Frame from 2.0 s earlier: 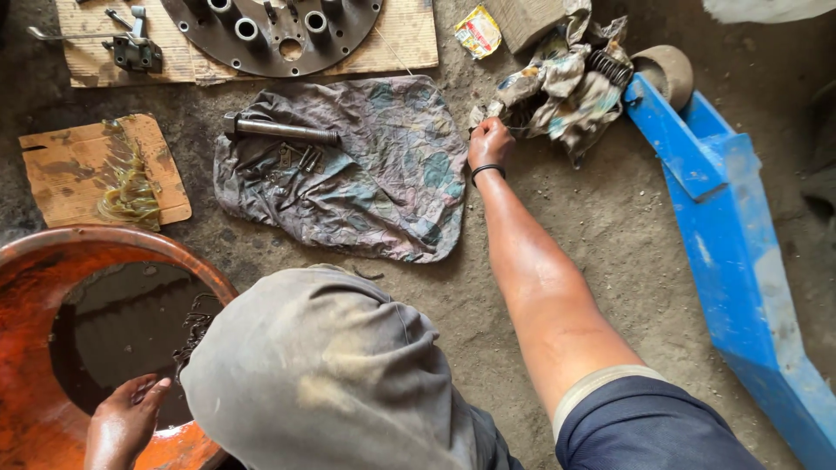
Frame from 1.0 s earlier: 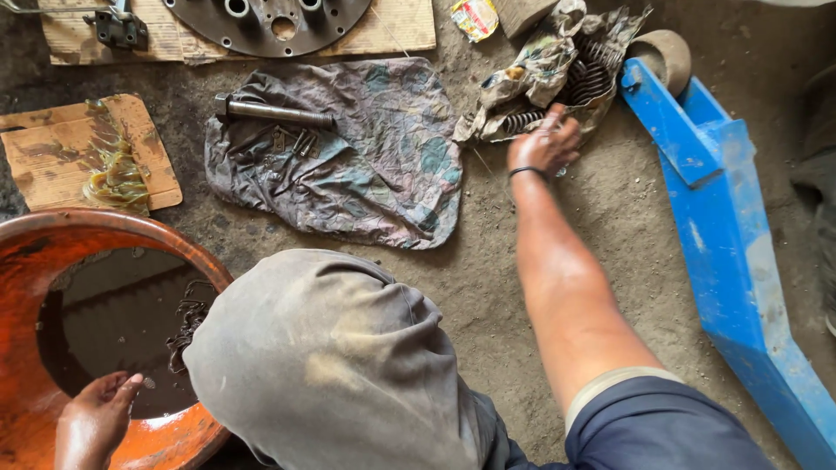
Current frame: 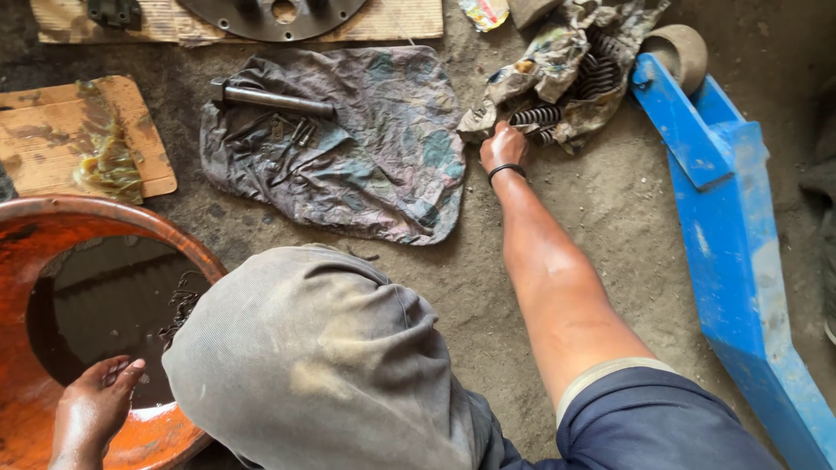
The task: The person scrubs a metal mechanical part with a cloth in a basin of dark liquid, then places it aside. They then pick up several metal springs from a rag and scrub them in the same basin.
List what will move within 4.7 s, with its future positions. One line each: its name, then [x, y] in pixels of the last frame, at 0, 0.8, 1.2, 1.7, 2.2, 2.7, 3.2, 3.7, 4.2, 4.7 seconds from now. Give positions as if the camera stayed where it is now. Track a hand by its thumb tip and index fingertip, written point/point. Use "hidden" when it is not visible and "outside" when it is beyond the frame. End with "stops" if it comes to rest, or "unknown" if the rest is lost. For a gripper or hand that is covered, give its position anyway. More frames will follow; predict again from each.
crumpled beige rag: [562, 72] [517, 100] [483, 124] [456, 147] [431, 155] stops
dark metal coil springs: hidden [562, 87] [562, 87] [562, 87] [562, 87] [509, 92] [461, 90] [443, 93] [424, 87] [421, 67]
left hand: [142, 362]/[124, 364] [144, 367]/[130, 370] [152, 366]/[139, 368] [159, 366]/[145, 366] [129, 373]/[117, 377] [139, 353]/[117, 352] [151, 349]/[134, 346] [158, 344]/[140, 340] [162, 344]/[145, 340] [135, 338]/[123, 333]
right hand: [495, 137]/[496, 134] [447, 173]/[450, 168] [414, 205]/[419, 202] [379, 236]/[388, 230] [484, 132]/[488, 115] [519, 108]/[534, 90] [466, 75]/[471, 79] [454, 96]/[468, 97] [433, 91]/[444, 88] [442, 61]/[449, 53]

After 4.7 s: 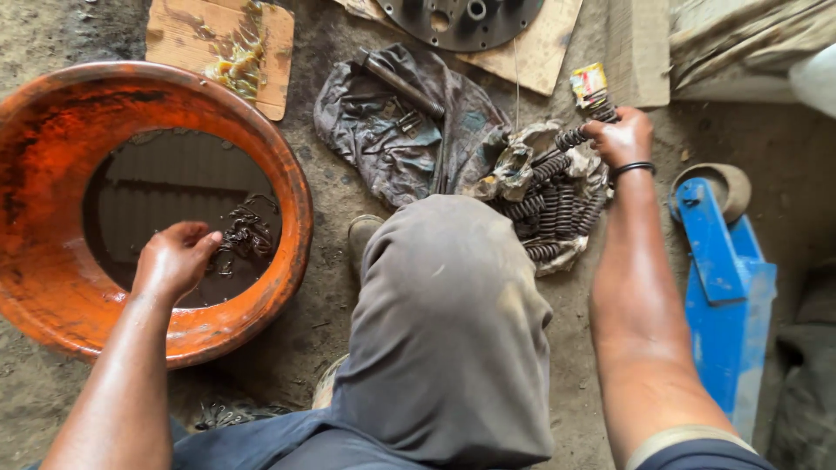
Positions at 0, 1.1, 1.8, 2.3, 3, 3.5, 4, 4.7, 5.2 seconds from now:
dark metal coil springs: [585, 124] [169, 258] [201, 232] stops
bunch of metal coil springs: hidden hidden [527, 213] [514, 188] [483, 194] [460, 218] [368, 178] [253, 199] [253, 199]
left hand: [225, 234]/[209, 225] [169, 223]/[178, 225] [159, 253]/[137, 249] [162, 275]/[143, 273] [173, 286]/[159, 283] [188, 282]/[170, 278] [322, 178]/[319, 165] [217, 237]/[223, 238] [225, 246]/[227, 245]
right hand: [582, 127]/[589, 124] [326, 106]/[332, 89] [520, 217]/[536, 215] [509, 198]/[527, 182] [501, 156]/[500, 142] [465, 212]/[481, 203] [347, 158]/[343, 158] [536, 158]/[566, 163] [517, 207]/[545, 178]

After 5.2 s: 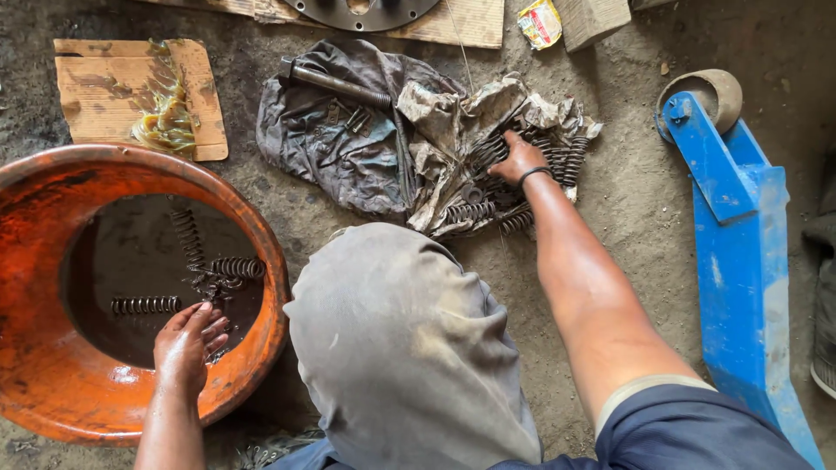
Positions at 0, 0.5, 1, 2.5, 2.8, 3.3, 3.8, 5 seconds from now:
bunch of metal coil springs: [503, 150] [495, 150] [485, 120] [199, 275] stops
bunch of metal coil springs: [470, 211] [470, 211] [470, 211] [485, 211] [517, 203] [525, 209] [495, 189] [241, 282]
bunch of metal coil springs: [555, 159] [555, 159] [555, 159] [555, 159] [555, 159] [555, 159] [555, 159] [538, 151]
left hand: [205, 308]/[208, 305] [211, 309]/[209, 305] [203, 298]/[203, 294] [234, 310]/[229, 306] [239, 309]/[231, 309] [242, 309]/[234, 308] [256, 276]/[244, 271] [233, 314]/[220, 314]
right hand: [491, 169]/[511, 129] [472, 171]/[498, 139] [482, 119]/[483, 112] [480, 220]/[485, 200] [507, 211]/[520, 194] [523, 193]/[531, 200] [480, 201]/[489, 179] [517, 173]/[555, 140]

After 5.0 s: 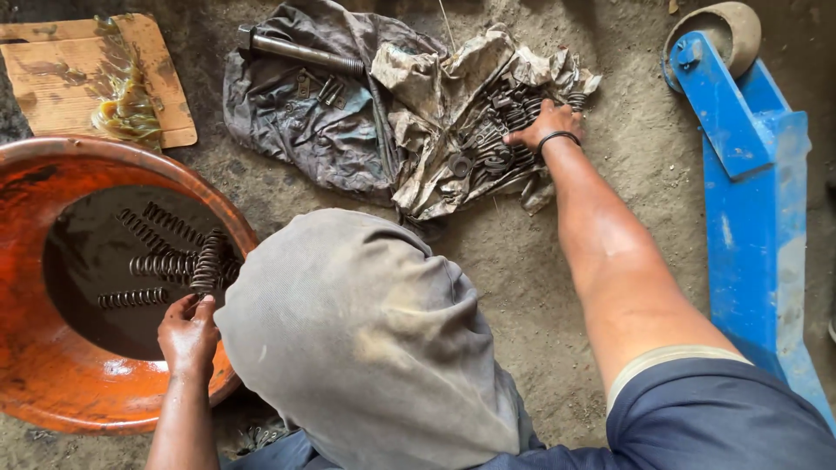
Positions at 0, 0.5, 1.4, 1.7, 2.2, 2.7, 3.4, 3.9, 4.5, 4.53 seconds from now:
bunch of metal coil springs: [529, 115] [527, 123] [258, 205] [206, 260] [206, 260] [206, 260] [206, 260] [206, 260] hidden hidden
metal coil spring: [575, 102] [575, 102] hidden hidden [578, 104] [578, 100] outside [55, 397] hidden hidden
left hand: [210, 297]/[198, 296] [208, 300]/[196, 298] [183, 287]/[199, 281] [175, 289]/[178, 294] [185, 287]/[182, 289] [176, 282]/[160, 284] [46, 357]/[72, 343] [11, 354]/[46, 348] [183, 312]/[169, 299] [184, 314]/[167, 300]
right hand: [507, 140]/[549, 102] [506, 140]/[543, 109] [204, 261]/[199, 213] [275, 173]/[277, 150] [555, 129]/[561, 112] [575, 123]/[573, 115] outside [93, 357]/[91, 345] [152, 292]/[122, 261] [153, 291]/[118, 257]

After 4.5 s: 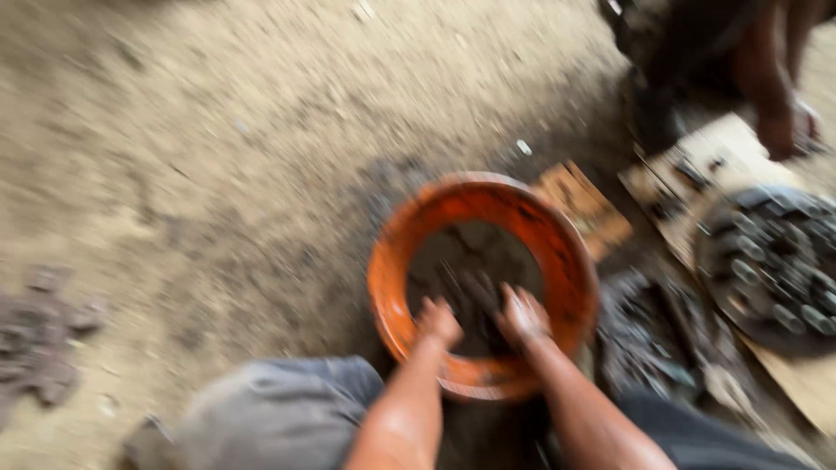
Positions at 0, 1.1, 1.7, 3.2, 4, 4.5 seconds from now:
dark soaked scrubbing cloth: hidden [506, 272] [501, 212] [522, 305] [492, 297] [515, 306]
metal coil spring: hidden hidden hidden hidden [450, 280] [462, 293]
left hand: [447, 325]/[443, 306] [496, 261]/[497, 265] [472, 261]/[481, 263] [475, 325]/[483, 303] [456, 294]/[441, 280] [456, 289]/[457, 288]
right hand: [495, 311]/[505, 283] [491, 285]/[498, 257] [499, 229]/[491, 215] [517, 305]/[523, 302] [496, 309]/[502, 273] [510, 315]/[508, 298]

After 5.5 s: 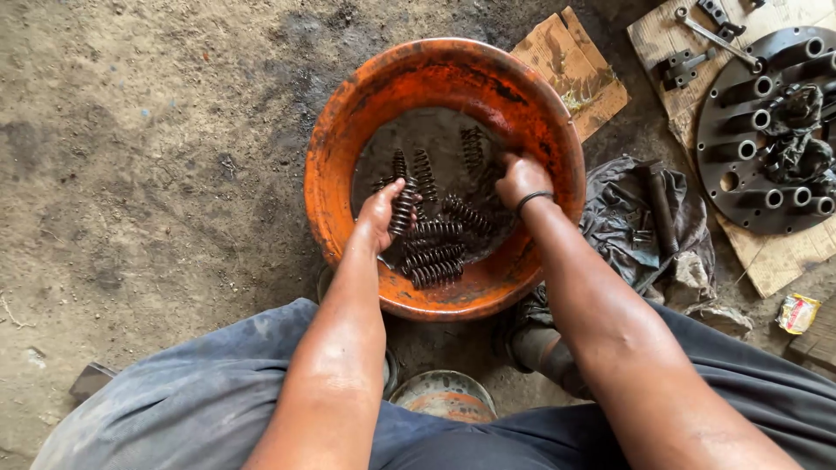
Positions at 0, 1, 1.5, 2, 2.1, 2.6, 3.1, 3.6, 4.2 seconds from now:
dark soaked scrubbing cloth: [496, 180] [464, 145] [424, 184] [465, 161] [452, 187] [465, 197] [466, 189] [435, 198] [454, 180]
metal coil spring: [402, 206] [452, 161] [431, 160] [441, 177] [433, 176] [419, 200] [401, 210] [402, 199] [446, 189]
left hand: [400, 179]/[411, 192] [435, 151]/[445, 153] [424, 142]/[437, 148] [424, 140]/[443, 165] [418, 144]/[434, 166] [416, 165]/[424, 182] [403, 185]/[410, 195] [405, 185]/[410, 180] [443, 172]/[442, 165]
right hand: [498, 192]/[500, 170] [458, 143]/[472, 124] [417, 198]/[433, 184] [455, 150]/[463, 160] [446, 176]/[453, 187] [469, 192]/[474, 181] [470, 207]/[469, 193] [431, 205]/[427, 194] [455, 166]/[452, 155]

